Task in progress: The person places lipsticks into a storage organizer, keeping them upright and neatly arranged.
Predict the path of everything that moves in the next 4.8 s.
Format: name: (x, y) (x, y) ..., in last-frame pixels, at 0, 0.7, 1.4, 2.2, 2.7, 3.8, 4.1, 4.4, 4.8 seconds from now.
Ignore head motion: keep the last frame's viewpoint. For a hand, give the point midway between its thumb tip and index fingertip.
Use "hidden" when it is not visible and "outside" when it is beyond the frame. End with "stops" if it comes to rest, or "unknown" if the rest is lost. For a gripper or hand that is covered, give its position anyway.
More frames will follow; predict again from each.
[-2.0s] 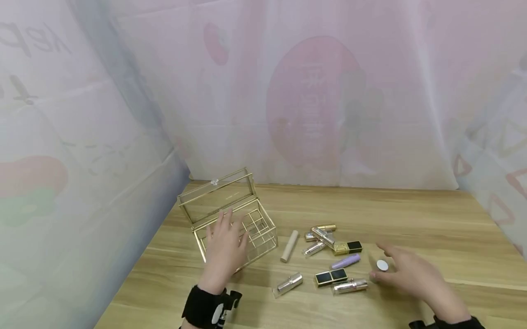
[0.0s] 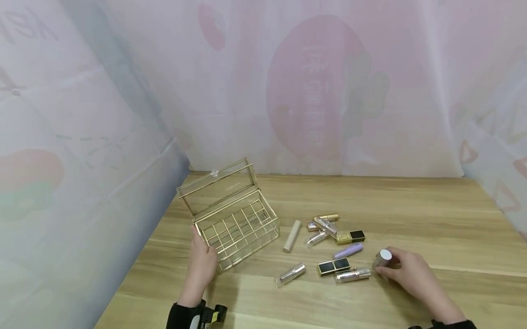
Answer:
gold-framed glass organizer: (234, 221) (234, 226) (234, 232) (237, 238) (241, 240) (249, 240) stops
metallic lipstick with white end: (382, 259) (382, 259) (382, 260) (384, 260) (387, 261) (388, 257) (386, 253) (378, 245) (361, 234)
left hand: (194, 233) (192, 234) (191, 236) (193, 240) (198, 239) (206, 235) stops
right hand: (368, 265) (368, 265) (368, 265) (369, 264) (372, 264) (375, 255) (373, 249) (370, 240) (354, 233)

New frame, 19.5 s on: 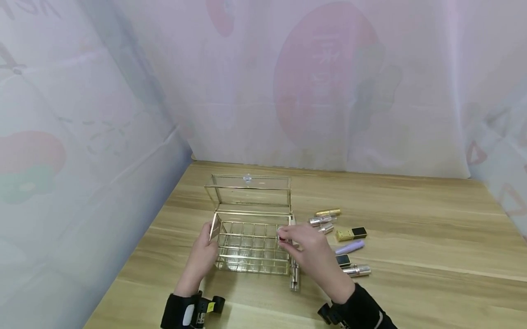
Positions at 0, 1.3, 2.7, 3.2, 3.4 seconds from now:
right hand: (272, 239) (271, 242) (271, 244) (278, 243) (285, 243)

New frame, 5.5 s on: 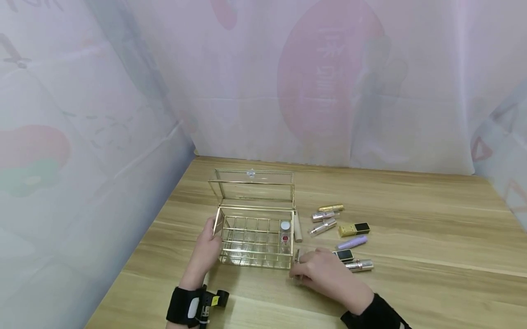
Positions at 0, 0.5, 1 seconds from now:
silver lipstick with clear cap and red end: (297, 263) (305, 261) (307, 243)
right hand: (286, 279) (296, 260) (297, 241)

